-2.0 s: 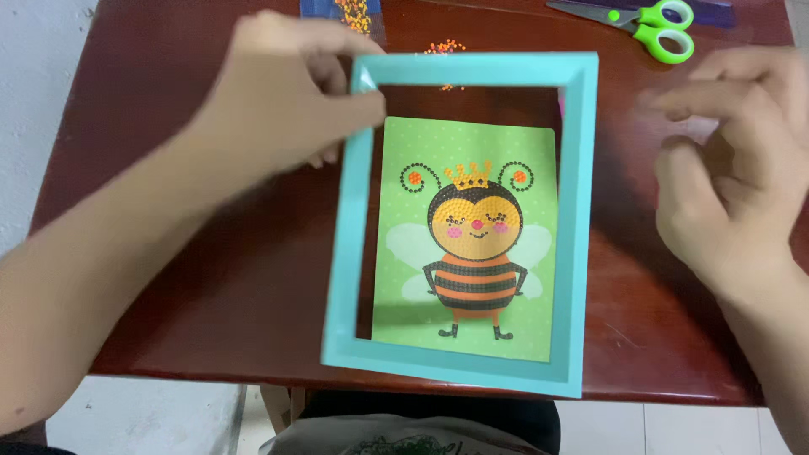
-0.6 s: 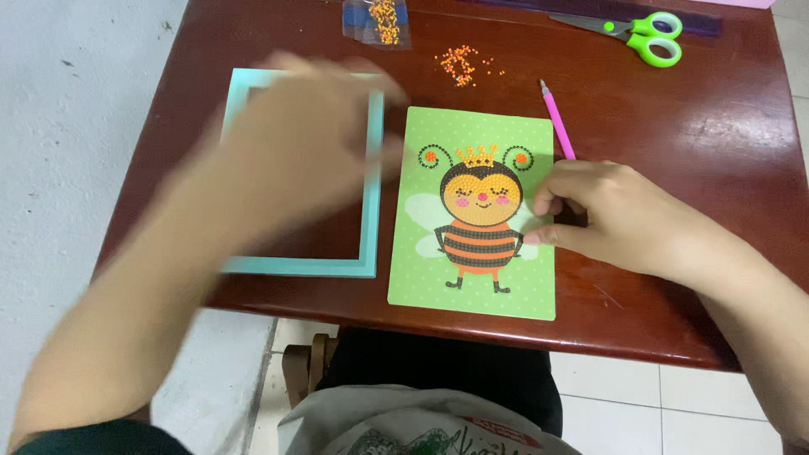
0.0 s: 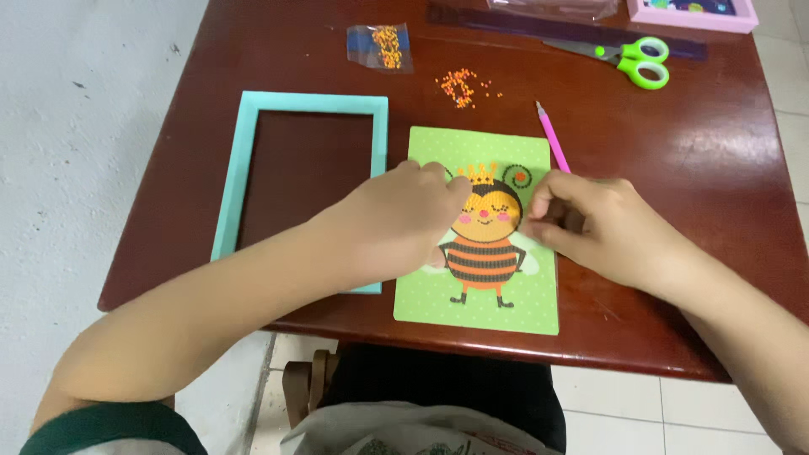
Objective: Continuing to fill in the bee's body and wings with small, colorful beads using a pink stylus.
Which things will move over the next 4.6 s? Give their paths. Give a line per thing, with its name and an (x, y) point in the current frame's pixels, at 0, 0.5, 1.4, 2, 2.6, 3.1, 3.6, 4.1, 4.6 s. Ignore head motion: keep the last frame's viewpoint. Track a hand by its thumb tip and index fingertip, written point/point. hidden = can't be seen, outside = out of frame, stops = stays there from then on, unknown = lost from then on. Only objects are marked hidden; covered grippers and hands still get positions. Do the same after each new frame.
green-handled scissors: (619, 57) (619, 57) (619, 57) (619, 57) (619, 57) (624, 68) (634, 77) (674, 102) (659, 199)
left hand: (435, 266)/(438, 221) (437, 263)/(436, 227) (422, 233)/(489, 219) (424, 245)/(462, 240) (446, 251)/(453, 236) (444, 231)/(440, 227) (422, 213)/(425, 224) (445, 222)/(423, 211) (424, 222)/(406, 217)
right hand: (531, 229)/(542, 225) (537, 235)/(545, 234) (537, 242)/(540, 245) (543, 247)/(545, 258) (563, 220)/(566, 206) (658, 68)/(650, 55) (679, 108)/(680, 69) (701, 137)/(730, 88) (668, 234)/(666, 184)

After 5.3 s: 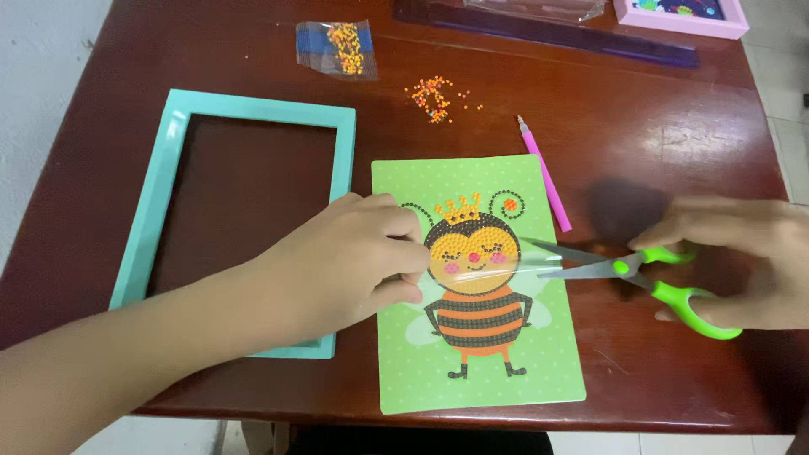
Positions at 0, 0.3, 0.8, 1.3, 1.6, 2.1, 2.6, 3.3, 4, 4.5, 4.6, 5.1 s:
green-handled scissors: (636, 272) (647, 269) (646, 273) (678, 138) (677, 141) (661, 267) (639, 271) (634, 266) (630, 268) (628, 266) (628, 268) (643, 269)
right hand: (680, 292)/(639, 250) (705, 292)/(658, 248) (696, 295)/(641, 245) (676, 202)/(667, 133) (676, 204)/(665, 136) (688, 310)/(644, 232) (677, 307)/(630, 240) (686, 300)/(626, 236) (686, 291)/(623, 240) (676, 295)/(624, 238) (675, 297)/(621, 240) (681, 306)/(631, 240)

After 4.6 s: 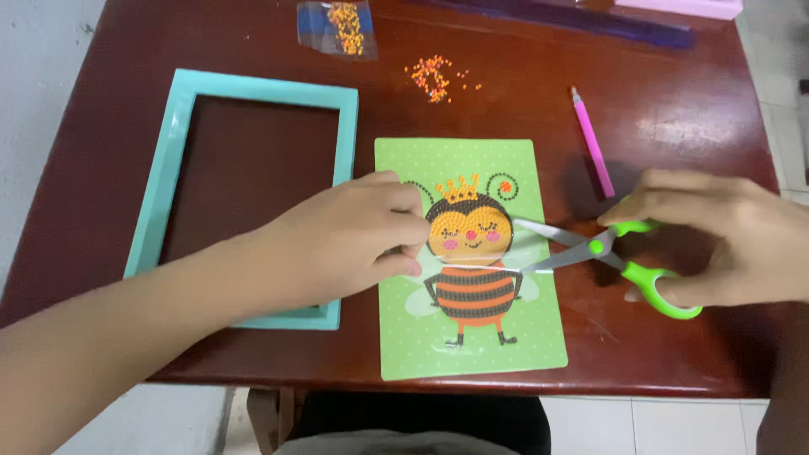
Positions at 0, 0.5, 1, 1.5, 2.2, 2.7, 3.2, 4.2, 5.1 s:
green-handled scissors: (609, 250) (624, 252) (608, 259) (608, 256) (609, 256) (610, 253) (610, 252) (598, 251) (574, 252)
right hand: (648, 277)/(604, 224) (652, 285)/(614, 224) (637, 289)/(596, 232) (645, 281)/(599, 228) (650, 278)/(604, 230) (654, 268)/(607, 228) (654, 261)/(607, 228) (640, 263)/(597, 224) (623, 271)/(572, 227)

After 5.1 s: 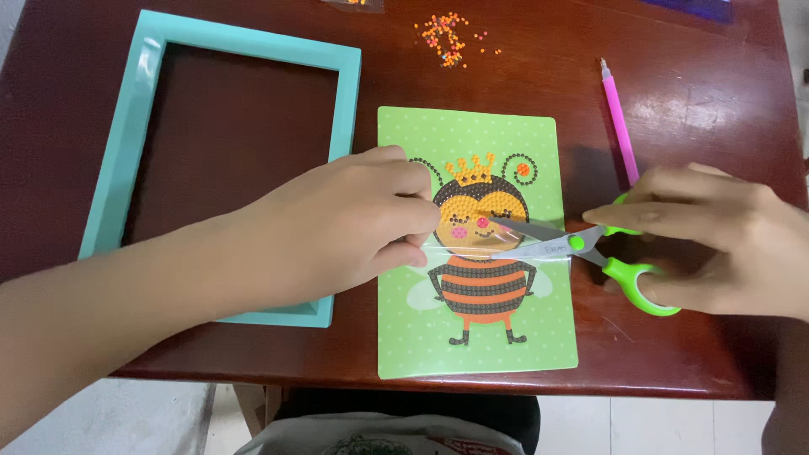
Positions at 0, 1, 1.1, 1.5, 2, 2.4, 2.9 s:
green-handled scissors: (589, 245) (597, 246) (597, 243) (598, 244) (585, 249) (568, 243) (564, 244)
right hand: (640, 269)/(591, 219) (643, 256)/(603, 221) (645, 259)/(604, 219) (646, 255)/(605, 219) (639, 264)/(590, 222) (631, 263)/(574, 220) (620, 269)/(571, 222)

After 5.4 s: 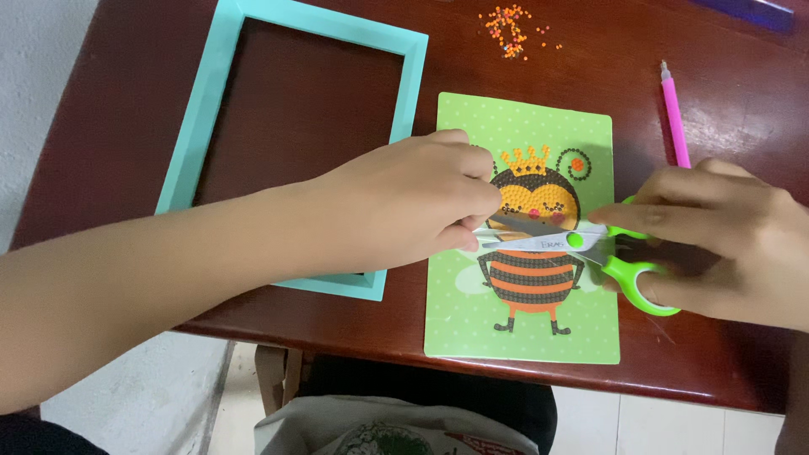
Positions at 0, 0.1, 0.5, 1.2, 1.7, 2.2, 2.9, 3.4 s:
green-handled scissors: (587, 243) (586, 243) (587, 241) (587, 237) (585, 235) (572, 233) (558, 231) (559, 233)
left hand: (470, 247)/(448, 230) (470, 247)/(448, 230) (469, 247)/(448, 230) (473, 250)/(452, 232) (446, 231)/(426, 231) (446, 230)/(432, 229) (448, 237)/(452, 218) (448, 236)/(454, 216)
right hand: (645, 265)/(596, 221) (644, 264)/(596, 222) (635, 253)/(596, 222) (637, 251)/(598, 217) (636, 248)/(597, 214) (621, 246)/(578, 213) (614, 247)/(560, 205) (606, 246)/(562, 210)

